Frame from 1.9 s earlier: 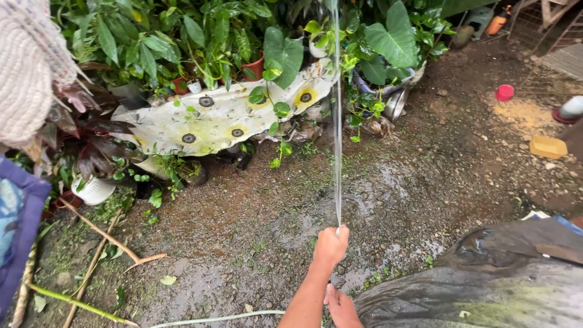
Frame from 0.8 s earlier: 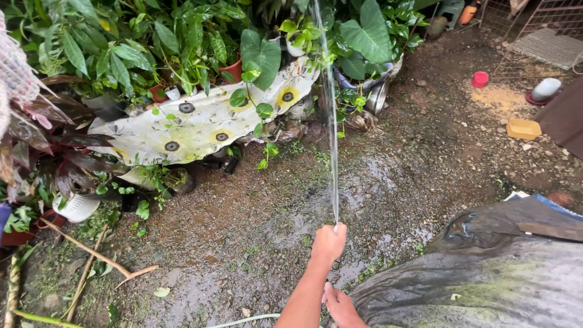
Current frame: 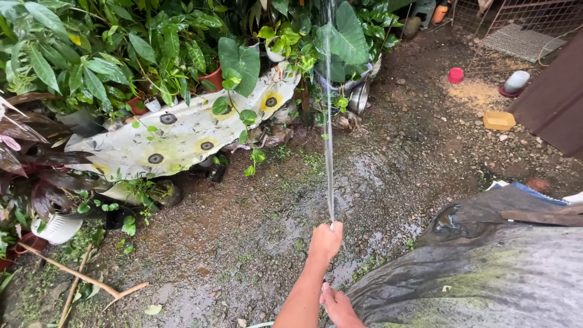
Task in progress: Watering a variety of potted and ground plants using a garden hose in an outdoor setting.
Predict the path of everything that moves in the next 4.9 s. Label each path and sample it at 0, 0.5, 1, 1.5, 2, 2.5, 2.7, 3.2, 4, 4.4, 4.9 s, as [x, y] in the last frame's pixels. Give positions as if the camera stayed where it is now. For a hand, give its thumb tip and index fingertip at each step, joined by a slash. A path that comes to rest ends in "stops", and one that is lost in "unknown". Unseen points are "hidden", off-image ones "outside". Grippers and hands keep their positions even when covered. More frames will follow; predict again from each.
pale green garden hose with nozzle: [332, 227] [341, 226] [344, 226] [335, 227] [334, 232] [328, 235] [314, 233] [295, 285] [289, 294] [299, 297] [287, 300]
left hand: [337, 224]/[338, 240] [345, 223]/[345, 241] [349, 222]/[348, 241] [342, 223]/[342, 242] [339, 228]/[336, 248] [333, 232]/[332, 252] [319, 228]/[322, 246] [280, 235]/[284, 256] [278, 243]/[286, 261] [293, 242]/[296, 262] [264, 250]/[273, 269]
right hand: [325, 282]/[323, 303] [327, 280]/[325, 300] [329, 277]/[327, 297] [327, 279]/[325, 297] [323, 282]/[318, 297] [320, 285]/[315, 291] [316, 284]/[315, 304] [302, 290]/[307, 308] [296, 297]/[299, 317] [304, 296]/[306, 317] [296, 303]/[302, 324]

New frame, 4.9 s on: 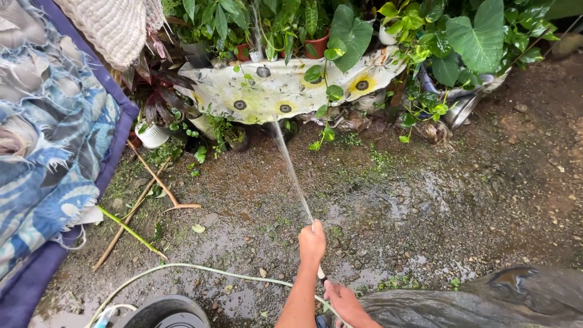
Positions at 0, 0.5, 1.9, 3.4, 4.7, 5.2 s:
pale green garden hose with nozzle: [321, 272] [319, 272] [306, 271] [300, 274] [305, 269] [304, 271]
left hand: [316, 220]/[318, 240] [315, 222]/[317, 240] [297, 222]/[300, 241] [282, 227]/[288, 245] [288, 223]/[295, 237] [284, 227]/[290, 241]
right hand: [327, 279]/[325, 300] [324, 279]/[324, 299] [312, 277]/[315, 297] [305, 279]/[308, 292] [313, 275]/[318, 293] [313, 278]/[318, 297]

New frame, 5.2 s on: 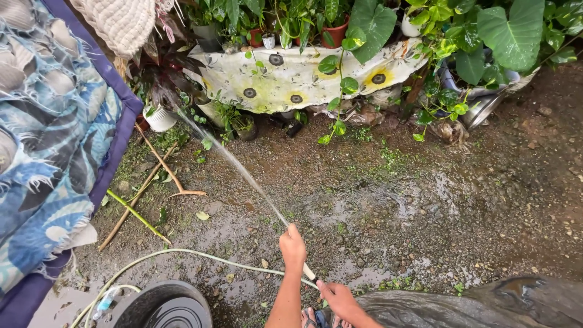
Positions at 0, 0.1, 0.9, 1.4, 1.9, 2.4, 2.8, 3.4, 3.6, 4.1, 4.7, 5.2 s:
pale green garden hose with nozzle: [309, 272] [309, 271] [318, 271] [325, 274] [319, 274] [325, 274] [319, 272] [329, 270] [330, 264] [332, 261] [326, 245] [330, 245]
left hand: [291, 226]/[296, 241] [293, 223]/[299, 240] [315, 221]/[316, 240] [330, 222]/[327, 241] [312, 223]/[315, 241] [335, 223]/[335, 241] [316, 221]/[318, 240] [340, 221]/[334, 240] [341, 212]/[337, 232] [353, 209]/[350, 228] [348, 188]/[342, 206] [344, 190]/[344, 209]
right hand: [318, 280]/[321, 300] [317, 277]/[320, 297] [325, 279]/[323, 300] [329, 279]/[325, 300] [325, 282]/[326, 301] [328, 280]/[325, 299] [325, 279]/[324, 298] [331, 276]/[326, 296] [333, 270]/[331, 291] [334, 264]/[329, 286] [325, 244]/[323, 265] [333, 251]/[325, 270]

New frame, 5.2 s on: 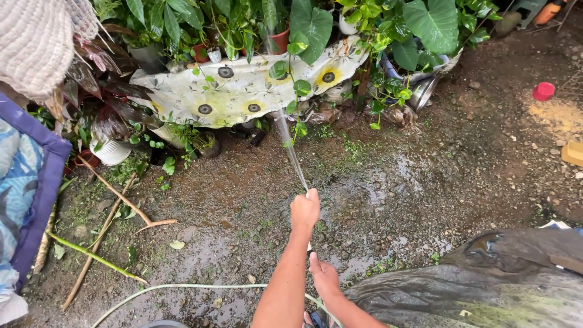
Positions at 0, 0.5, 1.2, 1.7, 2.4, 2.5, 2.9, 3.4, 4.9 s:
pale green garden hose with nozzle: [309, 247] [322, 254] [318, 257] [324, 260] [316, 255] [317, 256] [324, 259] [310, 256] [318, 258]
left hand: [311, 191]/[315, 209] [340, 200]/[338, 215] [334, 199]/[334, 218] [345, 202]/[339, 219] [325, 198]/[326, 216] [325, 198]/[328, 216] [345, 206]/[343, 221] [313, 202]/[314, 219] [326, 204]/[325, 223]
right hand: [313, 252]/[310, 273] [322, 255]/[322, 277] [320, 259]/[319, 282] [325, 261]/[329, 284] [318, 261]/[311, 277] [318, 261]/[313, 269] [324, 260]/[327, 283] [313, 261]/[313, 273] [320, 263]/[315, 278]

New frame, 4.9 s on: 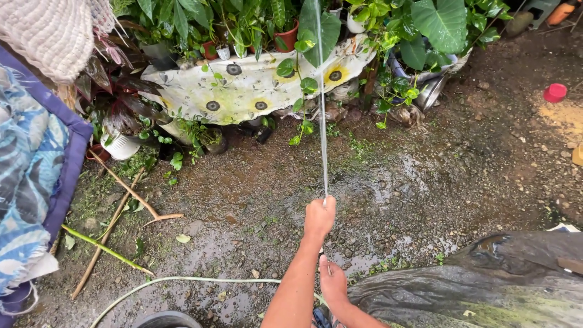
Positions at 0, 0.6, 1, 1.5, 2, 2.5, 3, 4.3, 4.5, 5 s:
pale green garden hose with nozzle: [322, 251] [310, 249] [322, 253] [316, 250] [313, 250] [321, 251] [305, 253] [308, 258] [315, 259] [314, 257]
left hand: [330, 197]/[329, 216] [303, 196]/[305, 216] [332, 198]/[329, 218] [312, 197]/[315, 216] [310, 198]/[310, 216] [327, 198]/[326, 217] [294, 202]/[296, 222] [299, 206]/[304, 225] [314, 205]/[316, 226] [309, 203]/[311, 224]
right hand: [323, 255]/[318, 270] [314, 256]/[318, 264] [324, 256]/[318, 272] [320, 256]/[320, 265] [317, 257]/[319, 264] [323, 257]/[317, 271] [310, 259]/[312, 268] [313, 263]/[310, 277] [317, 262]/[312, 276] [318, 262]/[315, 275]

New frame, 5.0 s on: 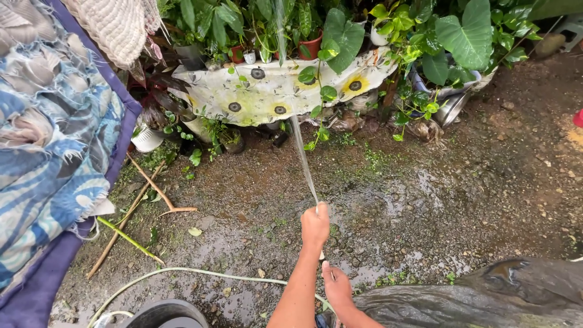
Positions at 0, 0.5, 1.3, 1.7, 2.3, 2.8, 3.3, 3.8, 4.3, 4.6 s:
pale green garden hose with nozzle: [322, 255] [310, 257] [330, 258] [325, 255] [328, 257] [324, 254] [306, 258] [310, 256] stops
left hand: [321, 202]/[321, 222] [297, 207]/[301, 224] [345, 206]/[339, 225] [325, 204]/[323, 223] [338, 205]/[333, 226] [327, 201]/[329, 220] [287, 212]/[293, 228] [302, 207]/[304, 225] [323, 206]/[320, 225] [309, 205]/[308, 224]
right hand: [325, 261]/[321, 274] [315, 262]/[320, 269] [331, 260]/[328, 280] [327, 260]/[323, 270] [329, 259]/[322, 271] [327, 259]/[323, 271] [313, 264]/[322, 269] [315, 260]/[314, 274] stops

